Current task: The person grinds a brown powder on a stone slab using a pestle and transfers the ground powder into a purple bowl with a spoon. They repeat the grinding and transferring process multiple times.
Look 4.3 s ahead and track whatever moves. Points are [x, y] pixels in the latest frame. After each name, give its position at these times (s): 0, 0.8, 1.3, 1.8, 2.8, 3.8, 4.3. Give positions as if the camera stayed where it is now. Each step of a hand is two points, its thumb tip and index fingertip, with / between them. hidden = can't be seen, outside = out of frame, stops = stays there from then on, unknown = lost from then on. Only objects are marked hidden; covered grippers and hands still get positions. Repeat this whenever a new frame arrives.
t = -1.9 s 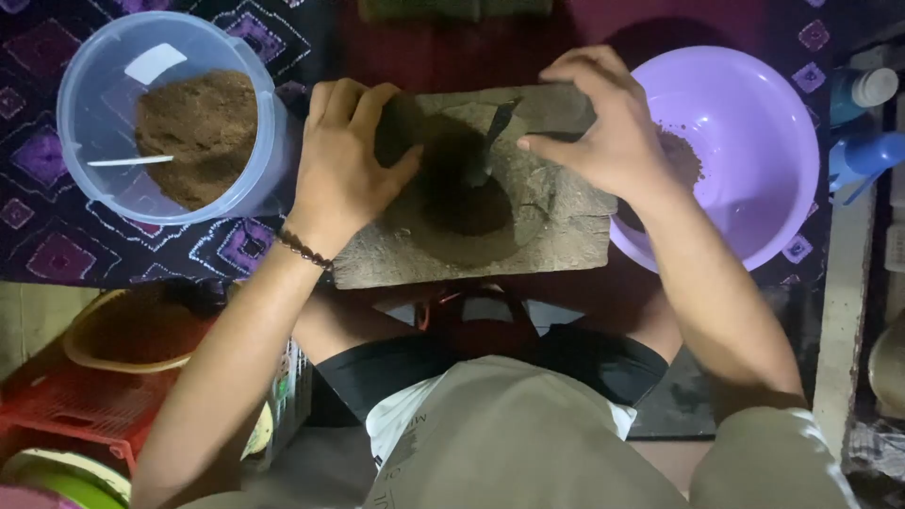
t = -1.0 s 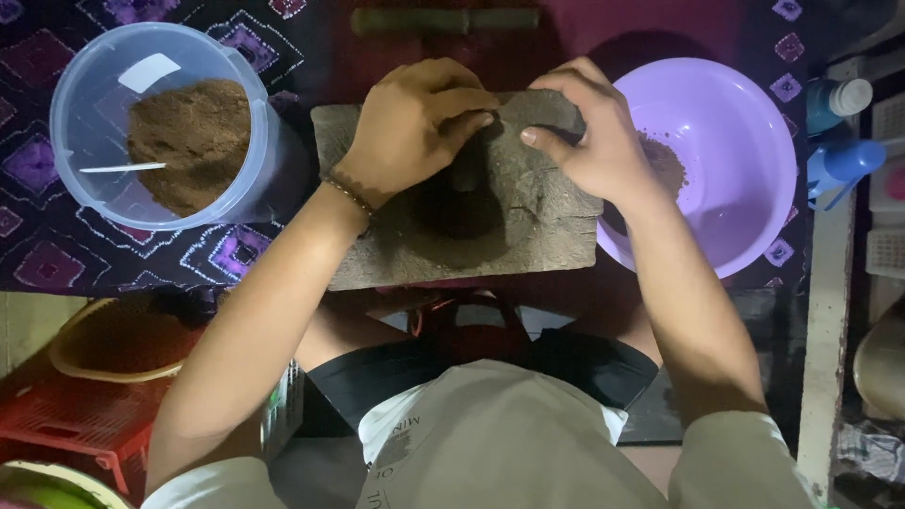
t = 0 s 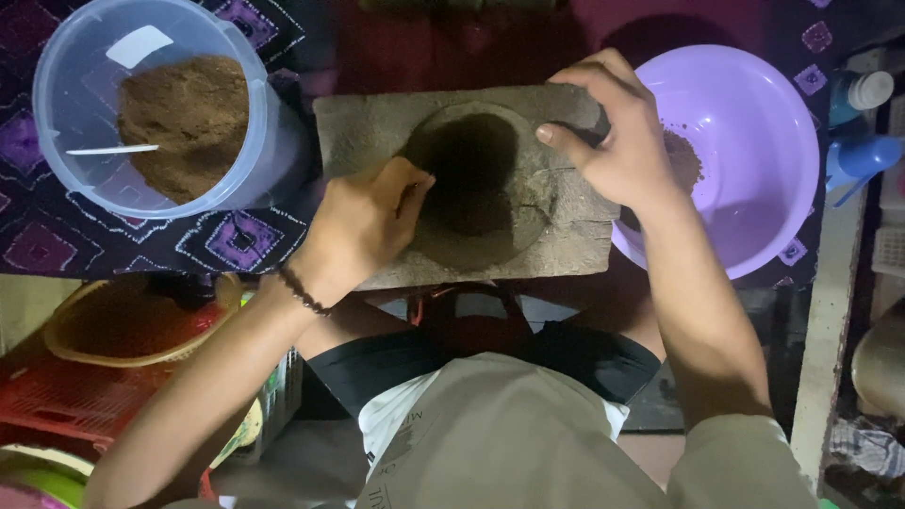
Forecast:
metal spoon: [443, 175] [439, 184] hidden hidden [445, 193] [490, 209] [487, 211]
left hand: [423, 188]/[419, 185] [396, 176]/[410, 174] [396, 173]/[413, 175] [406, 185]/[420, 184] [418, 184]/[413, 180] [444, 257]/[456, 242] [440, 262]/[447, 253]

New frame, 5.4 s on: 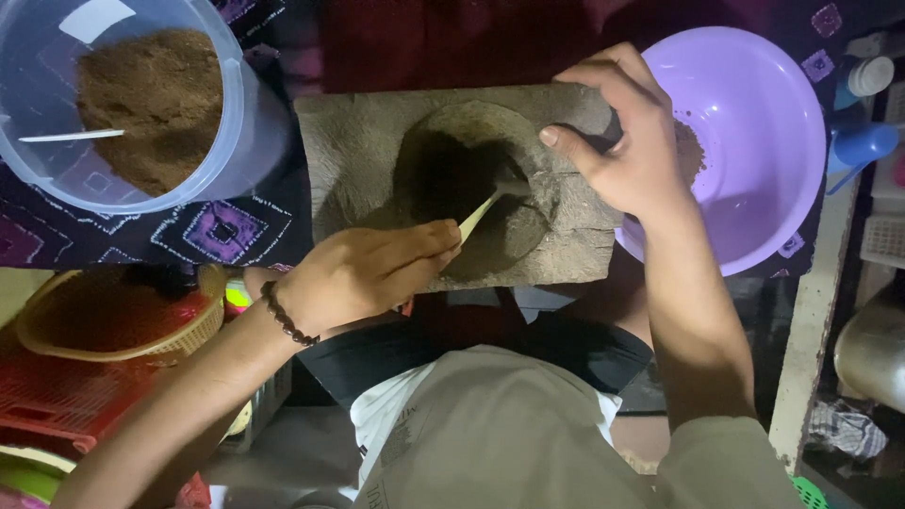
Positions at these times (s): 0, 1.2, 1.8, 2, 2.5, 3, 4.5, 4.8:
metal spoon: [485, 206] [485, 209] [484, 205] [485, 207] [464, 173] [459, 180] [471, 186] [472, 192]
left hand: [435, 257]/[445, 252] [439, 263]/[448, 256] [437, 264]/[436, 259] [436, 254]/[430, 250] [402, 206]/[429, 193] [438, 190]/[425, 191] [431, 183]/[429, 201] [431, 187]/[436, 205]

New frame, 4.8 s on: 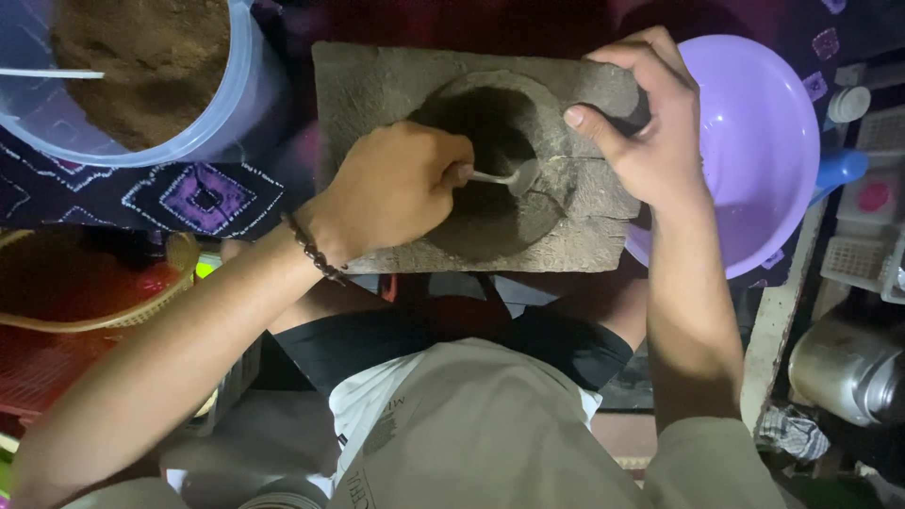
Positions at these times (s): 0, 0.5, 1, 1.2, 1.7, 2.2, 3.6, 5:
rectangular stone mortar slab: [475, 160] [475, 161] [478, 163] [478, 163] [478, 160] [481, 151] [488, 135] [485, 145]
metal spoon: [491, 178] [490, 183] [455, 165] [455, 154] [481, 182] stops
left hand: [449, 169]/[452, 188] [441, 179]/[442, 196] [437, 167]/[416, 169] [439, 154]/[423, 139] [442, 125]/[406, 1] [427, 141]/[410, 27] [442, 62]/[435, 12] [473, 77]/[454, 53]
right hand: [563, 105]/[585, 60] [564, 107]/[587, 60] [564, 107]/[587, 56] [564, 108]/[587, 58] [569, 105]/[588, 54] [567, 97]/[590, 44] [554, 251]/[570, 223] [489, 214]/[486, 212]

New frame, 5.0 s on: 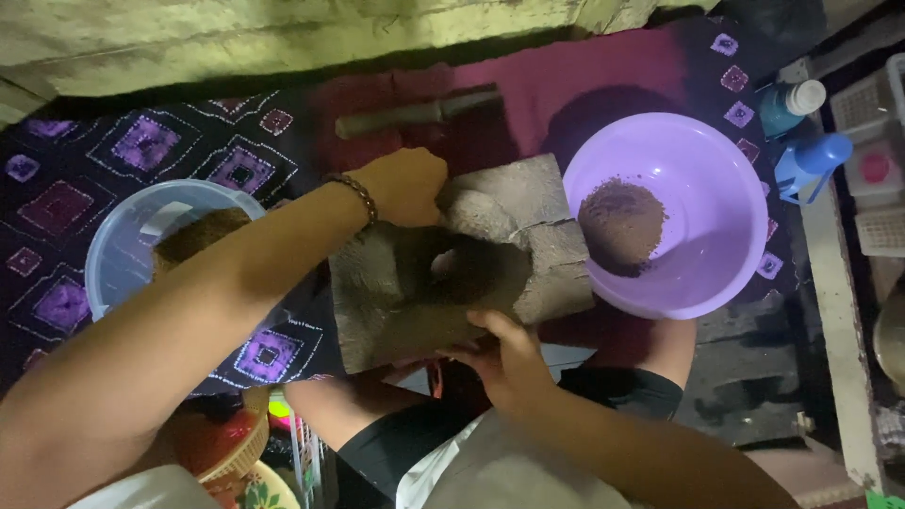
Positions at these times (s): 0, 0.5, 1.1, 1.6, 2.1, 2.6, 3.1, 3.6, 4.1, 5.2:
rectangular stone mortar slab: [460, 263] [455, 274] [452, 275] [448, 260] [455, 258] [458, 259] [485, 253] [516, 244] [520, 229] [526, 221]
metal spoon: [436, 283] [436, 283] [436, 283] [436, 283] [436, 283] [436, 283] [436, 283] [436, 283] [523, 268] [523, 209]
left hand: [438, 217]/[418, 209] [421, 222]/[406, 236] [373, 266]/[371, 282] [385, 283]/[383, 291] [418, 248]/[384, 247] [414, 226]/[356, 136] [432, 217]/[408, 120] [462, 202]/[456, 111] [468, 201]/[464, 104] [474, 197]/[477, 102]
right hand: [477, 315]/[476, 313] [486, 320]/[508, 296] [511, 281]/[514, 247] [501, 246]/[508, 207] [508, 275]/[526, 210] [521, 354]/[553, 271] [551, 344]/[576, 271] [575, 336]/[586, 284] [540, 296]/[562, 297] [583, 190]/[566, 210]

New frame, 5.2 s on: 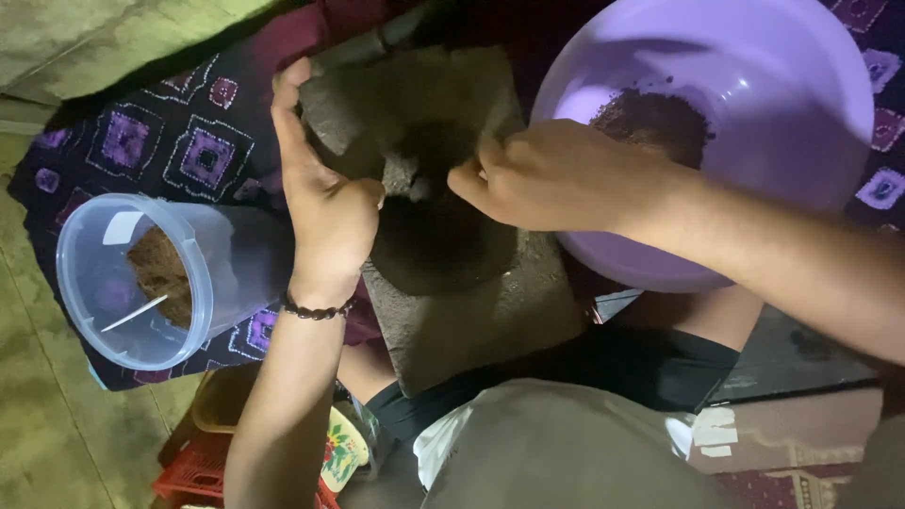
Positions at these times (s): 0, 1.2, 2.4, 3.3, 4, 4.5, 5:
metal spoon: [444, 189] [479, 243] [672, 136] [725, 135] [482, 149] [483, 201] [484, 251]
right hand: [539, 144]/[511, 180] [510, 228]/[527, 248] [754, 133]/[761, 147] [785, 206]/[795, 161] [545, 162]/[530, 178] [530, 209]/[510, 218] [518, 255]/[543, 270]

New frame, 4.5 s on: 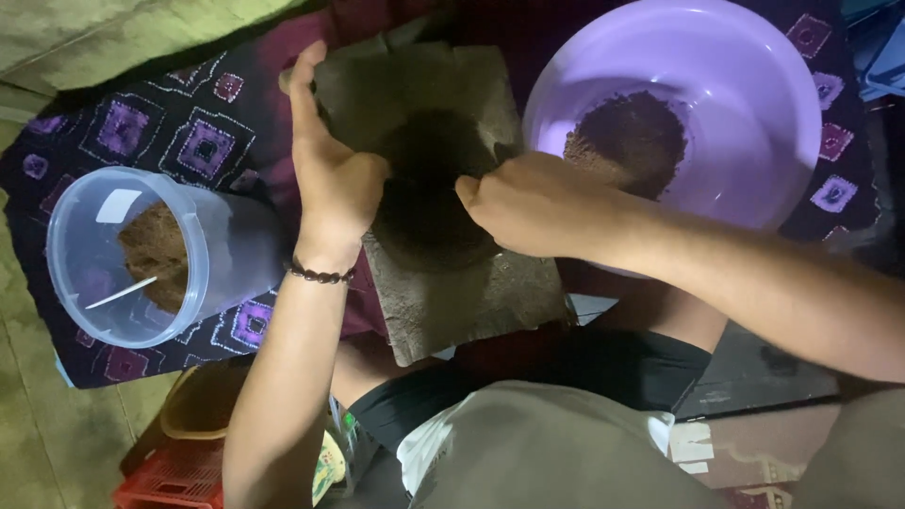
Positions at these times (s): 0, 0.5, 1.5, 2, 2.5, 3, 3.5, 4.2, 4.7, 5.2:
metal spoon: [473, 193] [473, 241] [634, 152] [696, 140] [613, 141] [554, 176] [500, 209] hidden hidden [466, 243]
left hand: [374, 167]/[328, 48] [366, 174]/[321, 53] [381, 171]/[325, 55] [390, 180]/[338, 56] [386, 166]/[323, 52] [360, 166]/[318, 56] [365, 170]/[318, 55] [361, 165]/[319, 52] [363, 165]/[314, 52] [369, 165]/[312, 56]
right hand: [517, 193]/[498, 202] [505, 233]/[529, 246] [693, 156]/[694, 165] [726, 224]/[746, 182] [692, 181]/[698, 171] [517, 185]/[498, 201] [565, 195]/[489, 165] [516, 189]/[476, 185] [509, 200]/[501, 215] [499, 234]/[524, 250]

